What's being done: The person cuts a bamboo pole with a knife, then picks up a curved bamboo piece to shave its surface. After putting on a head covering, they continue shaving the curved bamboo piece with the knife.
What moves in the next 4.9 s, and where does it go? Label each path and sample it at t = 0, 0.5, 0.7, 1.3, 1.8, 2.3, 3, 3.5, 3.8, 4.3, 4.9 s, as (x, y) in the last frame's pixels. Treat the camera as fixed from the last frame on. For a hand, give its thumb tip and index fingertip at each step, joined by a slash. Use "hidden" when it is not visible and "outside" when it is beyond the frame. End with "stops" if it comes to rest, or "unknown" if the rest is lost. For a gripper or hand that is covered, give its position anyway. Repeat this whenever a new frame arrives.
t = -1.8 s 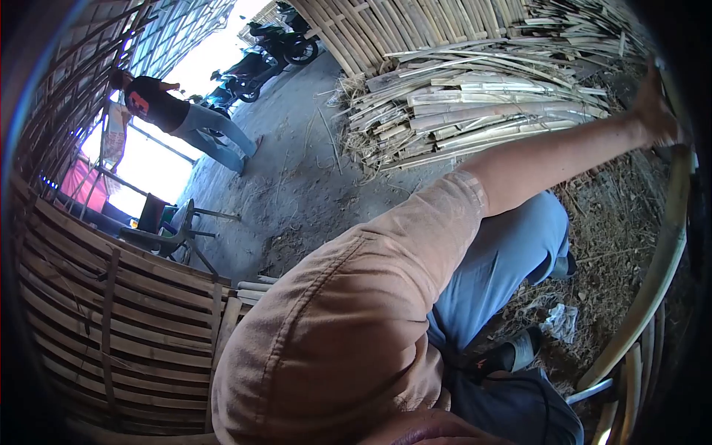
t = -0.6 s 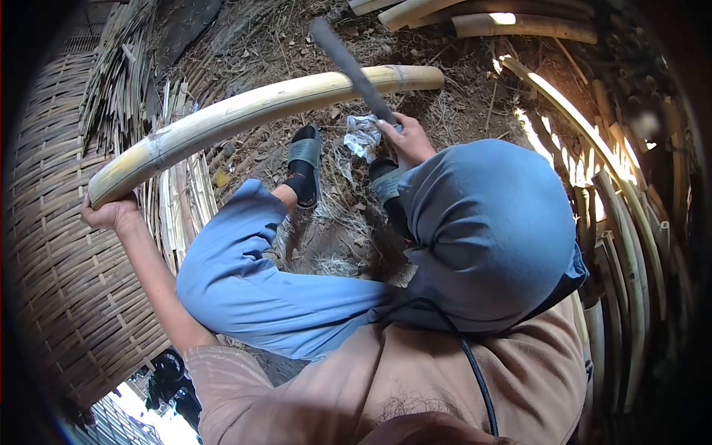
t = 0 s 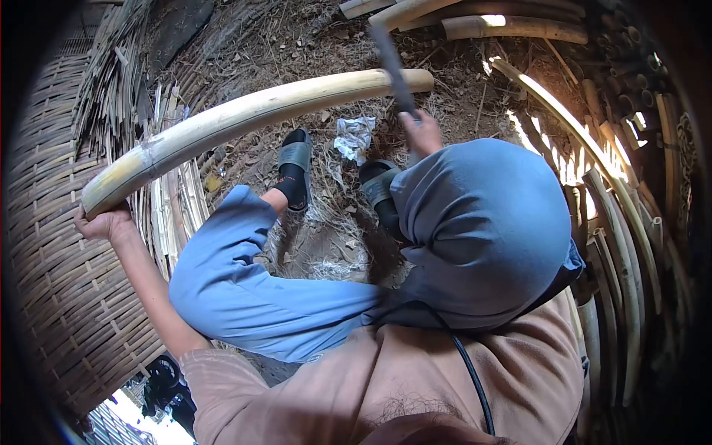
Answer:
long-bladed knife: (395, 71) (416, 74) (371, 69) (394, 75) (390, 73) (411, 75) (391, 78) (413, 77) (332, 75) (337, 69) (410, 71)
left hand: (80, 207)/(86, 176) (82, 213)/(89, 182) (80, 209)/(86, 180) (82, 197)/(91, 176) (91, 190)/(101, 181) (100, 189)/(112, 180) (73, 199)/(82, 165) (78, 211)/(88, 169) (76, 212)/(87, 169) (77, 205)/(87, 168) (78, 199)/(87, 168)
right hand: (401, 115)/(403, 115) (407, 114)/(412, 117) (382, 119)/(384, 118) (403, 115)/(406, 120) (397, 114)/(400, 117) (405, 111)/(410, 115) (388, 120)/(392, 118) (407, 119)/(409, 124) (381, 124)/(384, 120) (382, 117)/(383, 117) (408, 113)/(410, 117)

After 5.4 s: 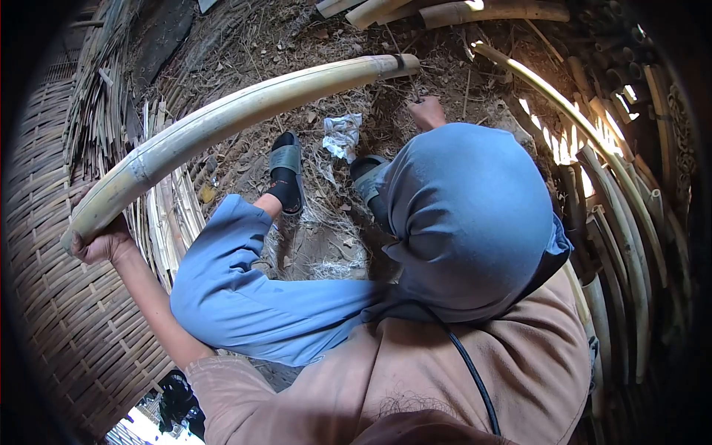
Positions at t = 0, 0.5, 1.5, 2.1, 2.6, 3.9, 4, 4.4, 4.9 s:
thick yellowish bamboo pole: (228, 115) (224, 115) (227, 119) (221, 113) (220, 114) (200, 113) (202, 111) stops
long-bladed knife: (402, 63) (395, 61) (379, 57) (379, 66) (380, 62) (314, 67) (293, 66) (343, 58) (375, 61)
left hand: (73, 239)/(76, 194) (72, 247)/(72, 201) (79, 257)/(69, 213) (71, 243)/(69, 197) (72, 247)/(67, 200) (46, 230)/(51, 194) (45, 227)/(51, 193) (39, 228)/(41, 200) (40, 231)/(40, 207)
right hand: (406, 107)/(407, 110) (399, 103)/(402, 109) (392, 107)/(394, 112) (388, 114)/(388, 118) (389, 111)/(391, 113) (361, 107)/(356, 88) (369, 109)/(368, 92) (371, 101)/(374, 93) (390, 110)/(398, 103)

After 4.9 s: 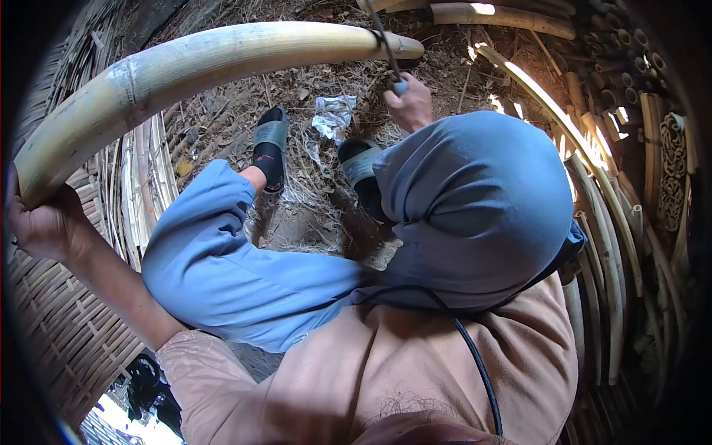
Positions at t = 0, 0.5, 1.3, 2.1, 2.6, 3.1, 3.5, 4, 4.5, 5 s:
thick yellowish bamboo pole: (201, 59) (205, 64) (215, 73) (222, 69) (222, 79) (203, 73) (193, 69) (204, 74) (216, 76) (219, 70)
long-bladed knife: (385, 43) (385, 41) (418, 51) (350, 50) (427, 78) (412, 55) (368, 40) (406, 53) (388, 40) (402, 48)
right hand: (392, 93)/(400, 88) (398, 91)/(402, 87) (412, 94)/(417, 89) (375, 90)/(379, 82) (403, 96)/(409, 88) (406, 103)/(411, 93) (387, 83)/(390, 67) (415, 96)/(417, 93) (391, 88)/(395, 78) (406, 93)/(407, 90)

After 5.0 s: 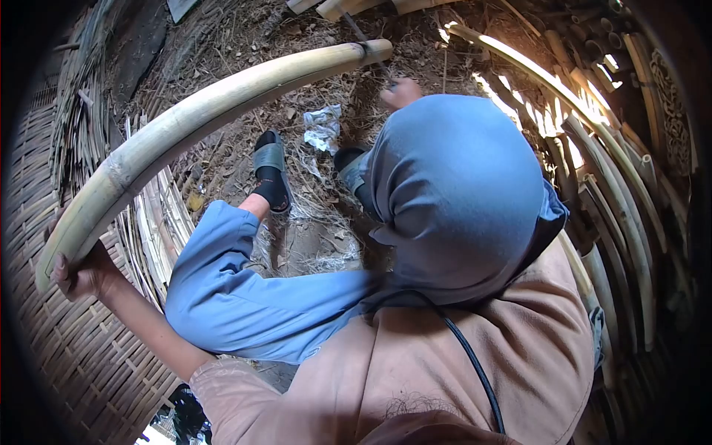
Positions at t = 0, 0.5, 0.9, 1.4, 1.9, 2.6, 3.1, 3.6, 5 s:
thick yellowish bamboo pole: (196, 115) (198, 126) (197, 130) (190, 137) (198, 135) (195, 121) stops
long-bladed knife: (368, 48) (375, 49) (360, 48) (392, 52) (388, 50) (324, 57) (330, 55) (382, 60) (323, 54)
left hand: (58, 261)/(53, 218) (73, 283)/(54, 241) (77, 281)/(58, 242) (81, 295)/(53, 251) (85, 305)/(49, 266) (69, 281)/(49, 236) (58, 264)/(50, 216) (52, 238)/(58, 222) (54, 255)/(56, 228)
right hand: (383, 92)/(384, 88) (389, 94)/(392, 91) (381, 95)/(382, 91) (398, 95)/(399, 91) (399, 95)/(401, 92) (363, 100)/(365, 95) (362, 100)/(365, 95) (402, 104)/(410, 86) (357, 86)/(359, 75)

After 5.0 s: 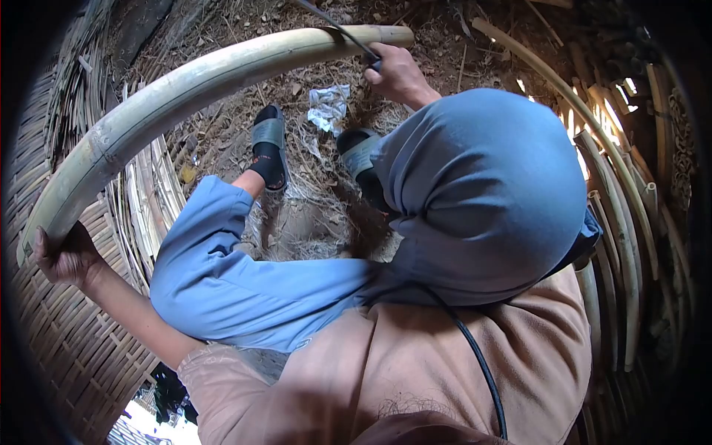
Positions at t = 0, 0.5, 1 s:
right hand: (374, 68)/(377, 57) (377, 72)/(377, 66) (373, 81)/(376, 74)

